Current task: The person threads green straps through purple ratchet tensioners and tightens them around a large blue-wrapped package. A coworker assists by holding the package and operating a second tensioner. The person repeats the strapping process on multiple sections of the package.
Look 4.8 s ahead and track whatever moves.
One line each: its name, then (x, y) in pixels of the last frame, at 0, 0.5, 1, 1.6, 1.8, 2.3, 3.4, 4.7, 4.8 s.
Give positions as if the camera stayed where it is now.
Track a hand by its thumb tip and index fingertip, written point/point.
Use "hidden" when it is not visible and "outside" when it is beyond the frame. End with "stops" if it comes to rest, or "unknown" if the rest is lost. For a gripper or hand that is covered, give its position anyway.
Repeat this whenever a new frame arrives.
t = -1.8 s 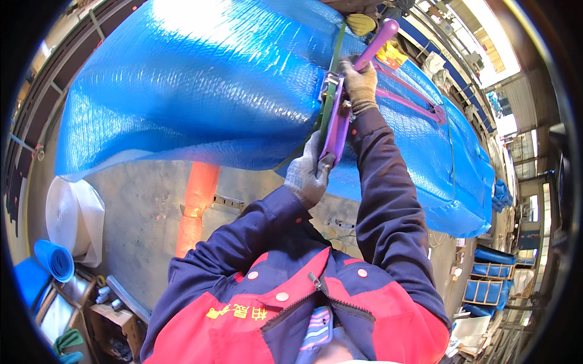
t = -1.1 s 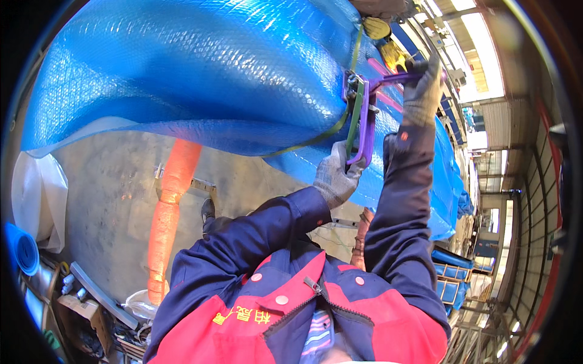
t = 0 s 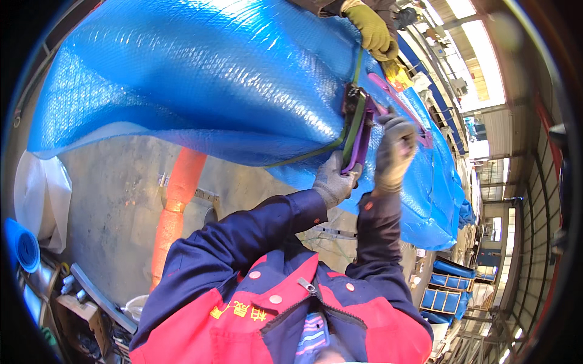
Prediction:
purple ratchet strap tensioner: (359, 123) (360, 123) (362, 113) (362, 117) (371, 109) (350, 125) (362, 113) (355, 126) (355, 126)
green plastic strap: (353, 132) (357, 131) (363, 120) (354, 113) (367, 94) (344, 117) (354, 115) (365, 119) (365, 119)
left hand: (361, 165)/(354, 162) (367, 164)/(360, 158) (367, 147)/(359, 147) (346, 143)/(339, 144) (349, 140)/(342, 129) (335, 136)/(330, 129) (350, 146)/(345, 142) (318, 144)/(334, 123) (319, 145)/(334, 120)
right hand: (397, 114)/(396, 121) (418, 106)/(415, 111) (385, 134)/(390, 139) (403, 73)/(405, 72) (384, 126)/(384, 131) (401, 87)/(400, 93) (374, 128)/(373, 130) (345, 161)/(363, 143) (346, 162)/(365, 143)

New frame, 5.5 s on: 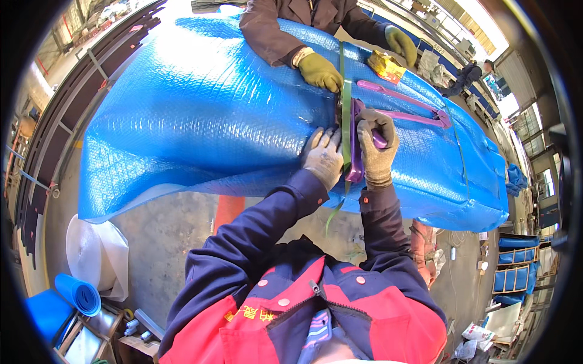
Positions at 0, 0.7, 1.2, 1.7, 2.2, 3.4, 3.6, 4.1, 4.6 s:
purple ratchet strap tensioner: (355, 135) (353, 118) (352, 118) (343, 122) (347, 121) (345, 129) stops
left hand: (342, 163)/(344, 138) (365, 164)/(361, 134) (363, 170)/(359, 136) (337, 158)/(348, 132) (349, 158)/(345, 133) (292, 115)/(277, 104) (322, 91)/(299, 73) (325, 110)/(310, 92) (327, 145)/(318, 135)
right hand: (360, 130)/(365, 120) (364, 124)/(368, 120) (363, 124)/(367, 118) (411, 180)/(428, 166) (461, 187)/(463, 182) stops

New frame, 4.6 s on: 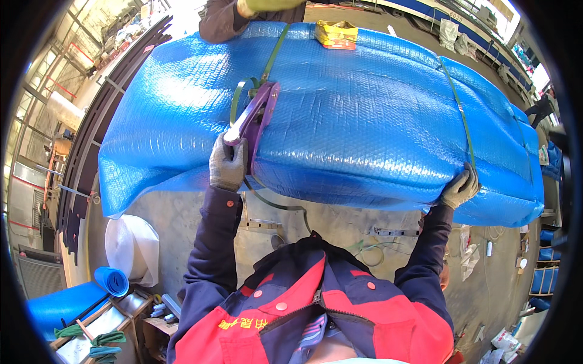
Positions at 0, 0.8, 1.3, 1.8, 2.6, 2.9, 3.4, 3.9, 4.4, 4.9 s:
purple ratchet strap tensioner: (256, 116) (256, 115) (257, 115) (258, 115) (264, 116) (270, 121) stops
green plastic strap: (255, 193) (255, 193) (255, 193) (255, 193) (216, 126) (223, 121) (243, 121) (249, 123) (252, 123) (248, 118)
left hand: (242, 139)/(235, 131) (249, 140)/(246, 138) (248, 140)/(246, 141) (249, 142)/(248, 140) (262, 148)/(261, 132) (268, 157)/(273, 136) (260, 165)/(275, 145) (262, 167)/(275, 147) (262, 166)/(274, 146) (262, 155)/(277, 151)
right hand: (466, 171)/(467, 164) (466, 171)/(467, 164) (466, 171)/(467, 164) (466, 171)/(467, 164) (357, 116)/(346, 112) (264, 102)/(265, 122) (250, 123)/(265, 132) (259, 122)/(273, 135) (248, 110)/(264, 132) (258, 124)/(267, 139)

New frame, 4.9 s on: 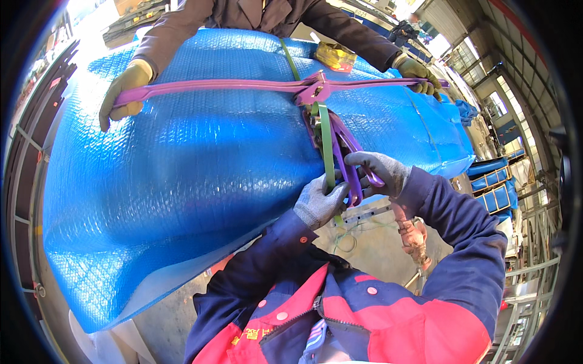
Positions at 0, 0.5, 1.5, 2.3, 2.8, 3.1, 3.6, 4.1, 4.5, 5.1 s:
purple ratchet strap tensioner: (341, 150) (338, 150) (334, 140) (391, 178) (269, 274) (224, 328) (220, 327) (203, 322) (209, 333) (202, 325)
green plastic strap: (328, 150) (329, 148) (327, 142) (367, 248) (304, 235) (243, 235) (223, 256) (212, 263) (253, 279) (248, 307)
left hand: (347, 185)/(349, 178) (347, 180)/(348, 183) (347, 173)/(345, 183) (347, 255)/(347, 203) (288, 293)/(279, 282) (254, 339)/(245, 333) (246, 345)/(237, 339) (221, 343)/(212, 337) (214, 352)/(206, 347) (196, 345)/(188, 333)
right hand: (349, 157)/(338, 169) (346, 162)/(339, 171) (341, 165)/(346, 159) (382, 218)/(374, 201) (323, 286)/(318, 272) (301, 144)/(311, 131) (304, 116)/(312, 108) (282, 268)/(270, 253) (259, 352)/(248, 338) (209, 342)/(208, 322)

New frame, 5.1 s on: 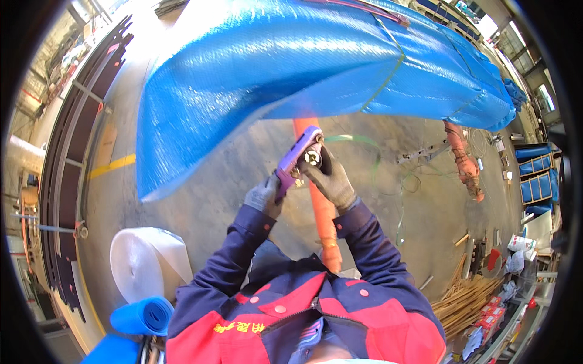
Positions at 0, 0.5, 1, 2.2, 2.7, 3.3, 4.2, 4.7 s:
purple ratchet strap tensioner: (299, 157) (280, 124) (291, 49) (325, 20) (320, 17) stops
green plastic strap: (346, 138) (327, 93) (332, 56) (361, 32) (333, 16) (311, 43) (248, 117) (185, 168)
blue bubble wrap on large package: (296, 68) (296, 68) (296, 68) (296, 68) (296, 68) (296, 68) (251, 95) (258, 105)
left hand: (280, 195)/(277, 176) (248, 154)/(252, 135) (258, 83)/(266, 71) (330, 13)/(324, 19) (315, 28)/(328, 40) (229, 33)/(240, 25) (212, 125)/(225, 118) (135, 162)/(143, 156)
right hand: (305, 168)/(307, 151) (352, 74)/(334, 73) (236, 50)/(229, 37) (404, 5)/outside outside (426, 64)/(420, 50) (257, 71)/(251, 70) (227, 129)/(230, 125)

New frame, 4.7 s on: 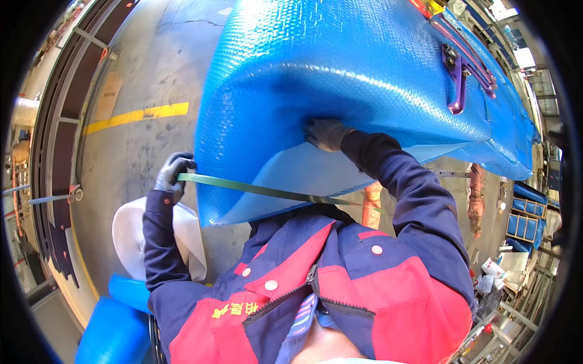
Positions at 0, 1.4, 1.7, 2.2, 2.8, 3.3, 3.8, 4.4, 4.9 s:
green plastic strap: (255, 189) (336, 195) (296, 170) (324, 158) (317, 126) outside (310, 39) (296, 104) outside
blue bubble wrap on large package: (323, 100) (359, 92) (365, 49) (368, 46) (359, 27) stops
left hand: (179, 172)/(192, 165) (324, 136)/(342, 120) (280, 139)/(304, 130) (273, 131)/(296, 124) (277, 117)/(298, 103) (57, 44)/(64, 40) (144, 50)/(151, 49) (124, 53)/(126, 54) (186, 56)/(172, 51)
right hand: (306, 143)/(304, 133) (321, 195)/(326, 196) (336, 125)/(317, 127) (358, 125)/(342, 123) (374, 153)/(363, 135) (495, 156)/(495, 149) (374, 104)/(396, 60) (462, 215)/(463, 210) unknown

